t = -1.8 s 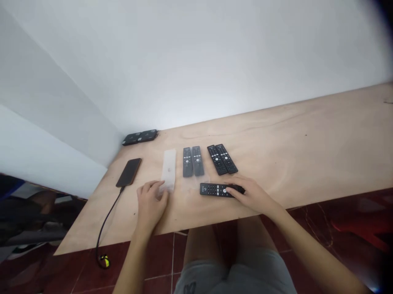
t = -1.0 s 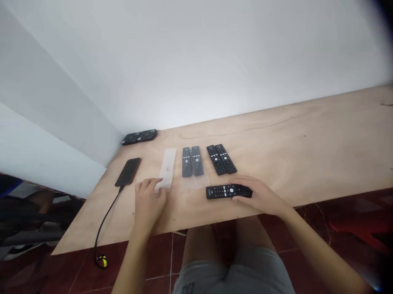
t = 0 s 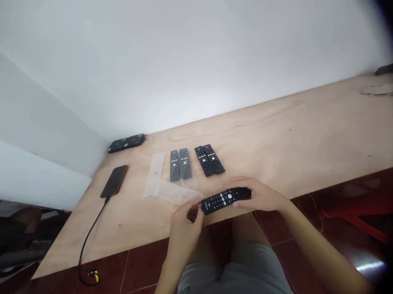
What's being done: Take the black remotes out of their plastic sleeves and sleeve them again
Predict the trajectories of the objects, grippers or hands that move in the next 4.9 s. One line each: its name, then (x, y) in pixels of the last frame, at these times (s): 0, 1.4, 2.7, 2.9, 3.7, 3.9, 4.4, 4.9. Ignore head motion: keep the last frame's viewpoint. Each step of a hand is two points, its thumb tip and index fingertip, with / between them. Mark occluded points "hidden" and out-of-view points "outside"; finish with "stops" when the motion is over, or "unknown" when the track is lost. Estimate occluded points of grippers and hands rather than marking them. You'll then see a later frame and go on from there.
black remote control: (225, 198) (224, 197) (215, 206) (215, 205) (206, 203) (206, 202) (179, 217) (212, 201)
clear plastic sleeve: (177, 194) (174, 203) (167, 215) (166, 219) (172, 220) (174, 219) (177, 218) (213, 201)
left hand: (202, 206)/(204, 204) (201, 209)/(202, 195) (201, 217)/(201, 198) (202, 217)/(199, 194) (200, 214)/(202, 193) (199, 213)/(202, 194) (207, 208)/(214, 195) (205, 210)/(209, 203)
right hand: (233, 207)/(223, 190) (230, 205)/(220, 188) (221, 214)/(210, 197) (221, 214)/(211, 197) (218, 204)/(211, 183) (228, 191)/(220, 182) (206, 200)/(202, 184) (237, 190)/(230, 184)

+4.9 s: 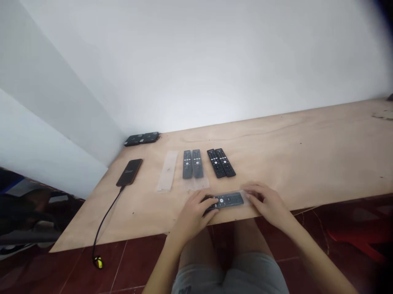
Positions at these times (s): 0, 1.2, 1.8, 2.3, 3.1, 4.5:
black remote control: (222, 201) (216, 180) (205, 162) stops
black remote control: (216, 163) (216, 163) (216, 163) (216, 163) (215, 161) (212, 199)
clear plastic sleeve: (223, 201) (216, 181) (205, 165) stops
left hand: (216, 209)/(220, 202) (200, 193)/(203, 193) (201, 194)/(204, 191) (203, 198)/(209, 193) (207, 199)/(211, 185) (209, 201)/(204, 202)
right hand: (248, 193)/(241, 187) (224, 203)/(216, 193) (206, 182)/(201, 169) (216, 190)/(209, 186) (217, 185)/(214, 172) (222, 203)/(213, 190)

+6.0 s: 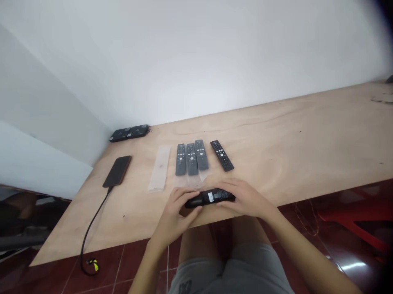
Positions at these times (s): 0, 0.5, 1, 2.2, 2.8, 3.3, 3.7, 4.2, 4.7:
black remote control: (209, 197) (210, 198) (217, 192) (238, 206) (236, 198) (220, 201) (213, 199) (195, 204) (236, 199)
clear plastic sleeve: (160, 167) (160, 167) (159, 167) (181, 185) (175, 203) (176, 219) (173, 214) (190, 204) (232, 199)
left hand: (198, 206)/(200, 194) (204, 206)/(208, 196) (167, 192)/(176, 187) (207, 202)/(208, 202) (209, 208)/(214, 200) (214, 209)/(217, 191) (203, 211)/(206, 190) (217, 206)/(223, 186) (222, 206)/(228, 199)
right hand: (217, 204)/(210, 187) (218, 205)/(209, 189) (223, 188)/(213, 184) (249, 216)/(237, 198) (243, 208)/(232, 194) (227, 208)/(213, 195) (235, 187)/(228, 176) (219, 197)/(213, 180) (249, 206)/(237, 193)

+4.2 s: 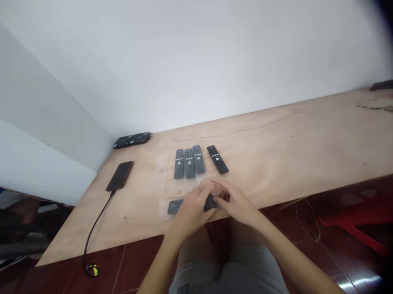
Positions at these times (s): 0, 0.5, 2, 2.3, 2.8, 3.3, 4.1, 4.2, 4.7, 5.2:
black remote control: (192, 204) (230, 199) (236, 195) (238, 193) (229, 180) (210, 164) (207, 159) stops
black remote control: (217, 159) (217, 159) (217, 159) (217, 159) (217, 159) (217, 159) (217, 159) (217, 159) (218, 158) (241, 174)
clear plastic sleeve: (187, 205) (227, 199) (237, 194) (240, 193) (231, 181) (210, 165) stops
left hand: (213, 207)/(218, 187) (217, 206)/(223, 200) (225, 201)/(227, 197) (208, 189)/(211, 179) (204, 191)/(206, 184) (203, 191)/(206, 184) (202, 193)/(203, 187) (201, 192)/(203, 189) (199, 198)/(197, 183) (204, 203)/(202, 187)
right hand: (214, 197)/(209, 182) (242, 205)/(232, 194) (258, 199)/(249, 188) (258, 207)/(249, 200) (241, 190)/(238, 183) (213, 176)/(212, 170) (214, 185)/(210, 184) (213, 187)/(207, 186) (222, 177)/(218, 167) (252, 184)/(251, 175)

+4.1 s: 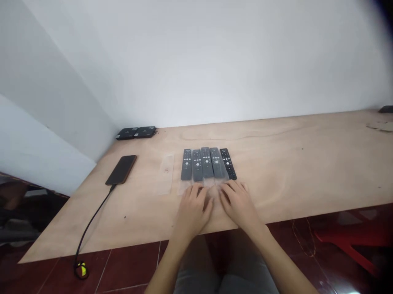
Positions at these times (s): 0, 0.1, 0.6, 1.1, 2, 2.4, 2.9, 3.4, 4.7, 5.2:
black remote control: (228, 163) (228, 163) (228, 163) (251, 182) (211, 207) (216, 206) (215, 205) (215, 204) (218, 204) (225, 201)
left hand: (209, 199)/(211, 192) (209, 198)/(210, 194) (206, 204)/(205, 187) (211, 210)/(210, 192) (204, 202)/(204, 205) (213, 206)/(210, 209) (209, 215)/(209, 199) (192, 217)/(192, 199) (207, 214)/(210, 200) (162, 196)/(165, 195)
right hand: (222, 191)/(217, 190) (221, 193)/(214, 191) (232, 184)/(228, 173) (263, 195)/(262, 185) (223, 211)/(215, 193) (224, 212)/(216, 196) (223, 212)/(216, 197) (224, 213)/(217, 196) (226, 210)/(217, 199) (229, 208)/(225, 192)

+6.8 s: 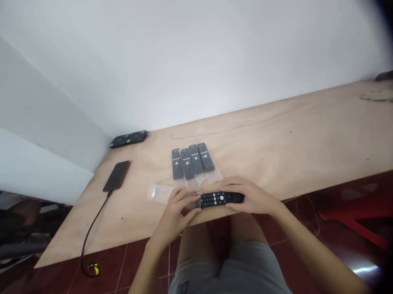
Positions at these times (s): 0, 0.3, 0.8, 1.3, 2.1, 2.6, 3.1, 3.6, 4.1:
black remote control: (220, 198) (216, 199) (208, 198) (189, 207) (207, 198) (206, 197) (235, 197) (244, 166) (215, 156)
clear plastic sleeve: (172, 195) (174, 200) (171, 209) (180, 212) (206, 198) (207, 197) (235, 197) (244, 168) (215, 158)
left hand: (199, 208)/(203, 197) (204, 207)/(206, 194) (196, 210)/(197, 191) (207, 205)/(211, 186) (199, 208)/(206, 195) (203, 204)/(204, 192) (214, 204)/(213, 194) (194, 196)/(198, 190) (192, 197)/(195, 198)
right hand: (228, 205)/(216, 191) (224, 205)/(211, 191) (226, 190)/(221, 179) (213, 192)/(210, 176) (227, 186)/(227, 171) (229, 182)/(224, 176) (249, 200)/(245, 193) (251, 173)/(253, 169) (220, 164)/(218, 159)

